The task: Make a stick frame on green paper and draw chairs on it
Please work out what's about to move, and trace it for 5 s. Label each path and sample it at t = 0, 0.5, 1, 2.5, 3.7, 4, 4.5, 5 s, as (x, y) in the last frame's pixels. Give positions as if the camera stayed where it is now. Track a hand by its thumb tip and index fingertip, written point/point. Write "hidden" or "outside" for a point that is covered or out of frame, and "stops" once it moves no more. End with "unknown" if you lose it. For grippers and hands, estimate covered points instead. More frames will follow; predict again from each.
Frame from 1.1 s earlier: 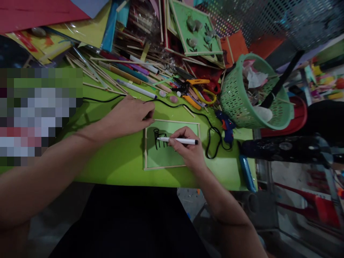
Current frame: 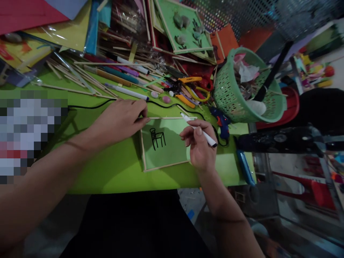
white marker with black end: (198, 130) (207, 130) (206, 131) (216, 132) (212, 132) (212, 133) (210, 132) (194, 138)
black marker cap: (142, 114) (136, 111) (136, 113) (130, 112) (132, 113) stops
left hand: (146, 119)/(144, 118) (146, 113)/(144, 113) (145, 116)/(143, 115) (146, 118)/(140, 120) (142, 119)/(138, 119) stops
right hand: (196, 126)/(190, 124) (208, 126)/(195, 121) (208, 127)/(195, 122) (217, 126)/(203, 122) (217, 127)/(202, 125) (217, 128)/(200, 126) (207, 129)/(203, 125) (185, 135)/(188, 136)

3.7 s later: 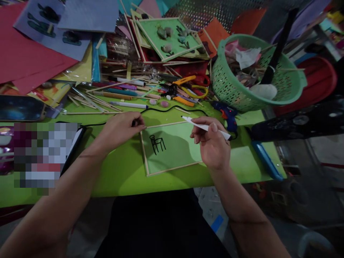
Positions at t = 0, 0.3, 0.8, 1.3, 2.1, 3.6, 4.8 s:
white marker with black end: (206, 128) (206, 128) (208, 127) (194, 136) (191, 136) (196, 141) (195, 141)
right hand: (210, 122)/(196, 122) (209, 123)/(194, 123) (203, 125)/(200, 122) (185, 134)/(189, 135) (183, 135)/(186, 135) (186, 140)/(190, 141) (183, 142)/(189, 140)

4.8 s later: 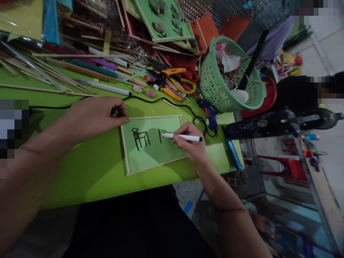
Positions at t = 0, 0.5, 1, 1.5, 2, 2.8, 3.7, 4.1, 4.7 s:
right hand: (170, 137)/(176, 136) (173, 132)/(178, 133) (173, 135)/(176, 136) (172, 137)/(175, 137) (175, 135)/(179, 136) (176, 134)/(179, 136) (176, 138)/(179, 139) (180, 134)/(182, 135) (175, 132)/(178, 134)

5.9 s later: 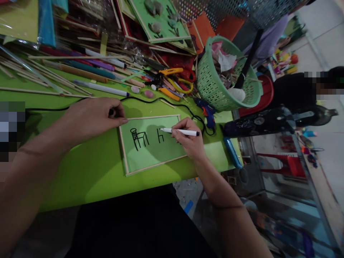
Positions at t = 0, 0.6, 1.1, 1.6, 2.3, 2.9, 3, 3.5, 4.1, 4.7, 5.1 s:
right hand: (171, 130)/(174, 130) (170, 130)/(174, 131) (169, 130)/(174, 130) (171, 129)/(175, 129) (169, 129)/(174, 130) (171, 134)/(175, 134) (171, 134)/(175, 134) (172, 136)/(176, 137) (172, 137)/(176, 137) (173, 130)/(177, 132) (172, 130)/(176, 131)

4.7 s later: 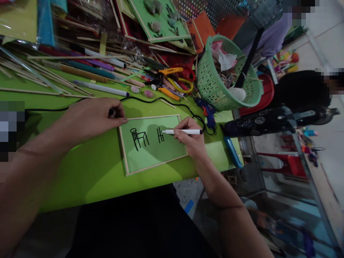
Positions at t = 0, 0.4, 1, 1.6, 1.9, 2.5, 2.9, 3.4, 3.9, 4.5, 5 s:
white marker with black end: (182, 132) (181, 132) (180, 132) (183, 132) (183, 131) (184, 131) (184, 131) (185, 133) (186, 134) (190, 130) (183, 133)
right hand: (173, 130)/(177, 132) (172, 130)/(176, 131) (171, 132)/(175, 133) (174, 130)/(178, 131) (175, 129)/(179, 131) (176, 129)/(179, 131) (176, 129)/(180, 131) (176, 131)/(180, 133) (177, 133)/(181, 135) (183, 127)/(186, 129) (173, 133)/(174, 130)

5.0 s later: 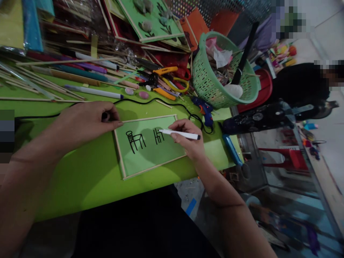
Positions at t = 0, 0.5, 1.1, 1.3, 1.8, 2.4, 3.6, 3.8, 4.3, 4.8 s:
white marker with black end: (180, 134) (178, 136) (177, 135) (177, 136) (177, 136) (177, 137) (181, 135) (181, 135) (181, 136) (193, 127)
right hand: (170, 134)/(171, 131) (167, 136)/(172, 134) (166, 136)/(172, 134) (166, 136)/(172, 135) (167, 137)/(171, 136) (166, 138)/(171, 137) (171, 135)/(176, 134) (170, 136)/(176, 135) (170, 137)/(174, 136) (187, 123)/(189, 124)

